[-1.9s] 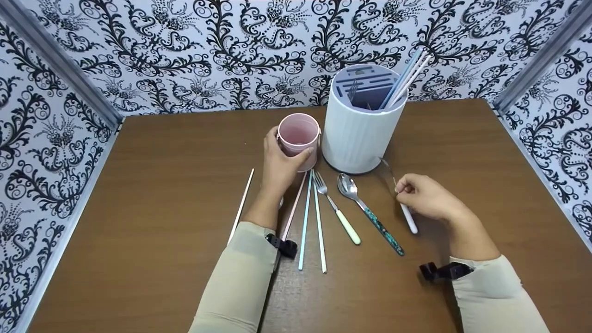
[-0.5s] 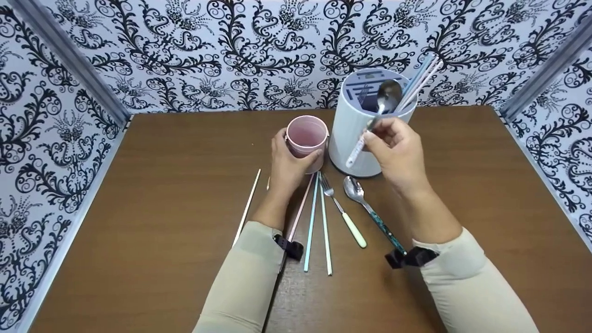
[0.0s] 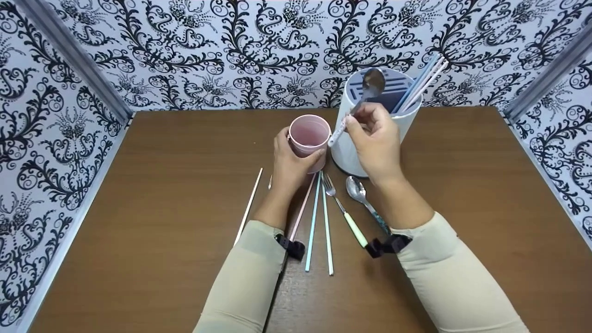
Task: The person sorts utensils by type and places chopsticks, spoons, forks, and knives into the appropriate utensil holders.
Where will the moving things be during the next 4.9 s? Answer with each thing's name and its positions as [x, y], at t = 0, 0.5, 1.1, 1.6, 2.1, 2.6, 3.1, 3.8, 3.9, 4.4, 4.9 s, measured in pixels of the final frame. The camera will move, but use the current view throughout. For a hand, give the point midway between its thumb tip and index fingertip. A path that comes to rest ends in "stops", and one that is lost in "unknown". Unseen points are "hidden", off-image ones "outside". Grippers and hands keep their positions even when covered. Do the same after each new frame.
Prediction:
white-handled spoon: [354, 111] [339, 114] [329, 125] [323, 132] [313, 143] [308, 148] stops
right hand: [351, 119] [337, 121] [328, 130] [322, 136] [319, 139] [319, 141] [324, 146] [350, 160] [354, 162] [359, 170] [364, 180]

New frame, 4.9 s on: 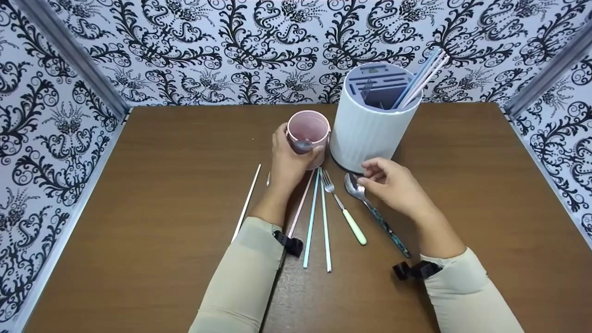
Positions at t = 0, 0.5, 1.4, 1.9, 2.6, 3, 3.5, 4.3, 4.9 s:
spoon with dark green marbled handle: [374, 212] [374, 212] [374, 212] [374, 211] [374, 205] [371, 204] [362, 199] [357, 167] [351, 127]
right hand: [362, 177] [371, 202] [373, 214] [375, 212] [375, 207] [369, 206] [361, 200] [356, 169] [351, 131]

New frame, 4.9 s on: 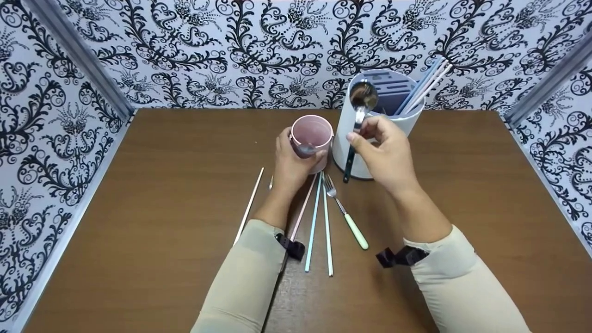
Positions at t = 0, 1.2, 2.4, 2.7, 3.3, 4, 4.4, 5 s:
spoon with dark green marbled handle: [356, 131] [334, 121] [324, 137] [323, 143] [322, 147] stops
right hand: [355, 136] [333, 117] [323, 140] [322, 140] [325, 145] [332, 154] [337, 167] [344, 175]

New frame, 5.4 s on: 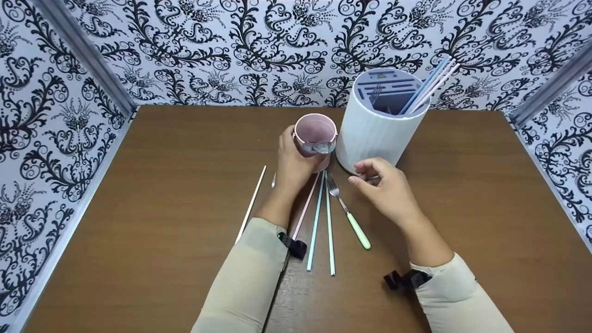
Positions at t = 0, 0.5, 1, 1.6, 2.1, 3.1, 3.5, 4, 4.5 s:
fork with light green handle: [347, 211] [347, 211] [347, 211] [347, 211] [352, 215] [371, 217] [391, 215] [415, 197] [418, 182]
left hand: [313, 143] [312, 141] [329, 131] [377, 119] [392, 123] [386, 125] [376, 126] [369, 129] [368, 131]
right hand: [355, 177] [354, 184] [357, 188] [352, 210] [356, 223] [374, 224] [395, 219] [417, 208] [420, 196]

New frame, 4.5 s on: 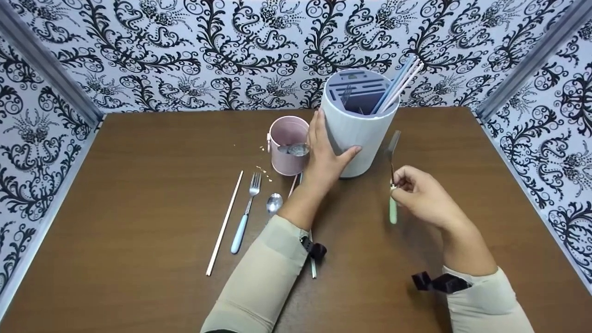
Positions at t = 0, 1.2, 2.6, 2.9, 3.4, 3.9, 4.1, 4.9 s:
fork with light green handle: [392, 179] [410, 116] [373, 85] [368, 86] [359, 96] [352, 98] stops
right hand: [395, 193] [403, 127] [365, 99] [364, 100] [361, 104] [357, 106] [357, 106] [362, 109]

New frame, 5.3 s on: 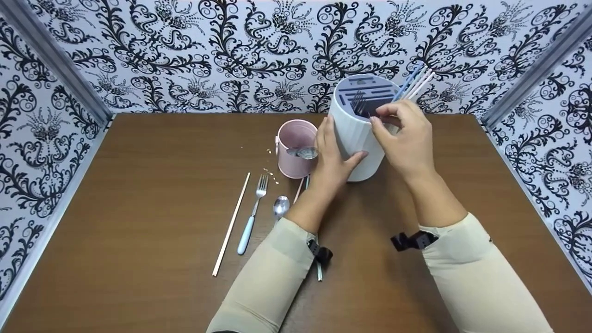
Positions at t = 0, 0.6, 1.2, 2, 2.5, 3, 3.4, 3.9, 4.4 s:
left hand: [349, 136] [349, 136] [349, 137] [348, 137] [347, 137] [355, 135] [358, 142] [346, 162] [335, 189]
right hand: [377, 118] [379, 138] [379, 156] [374, 167] [366, 175] [362, 179] [367, 173] [400, 146] [392, 147]

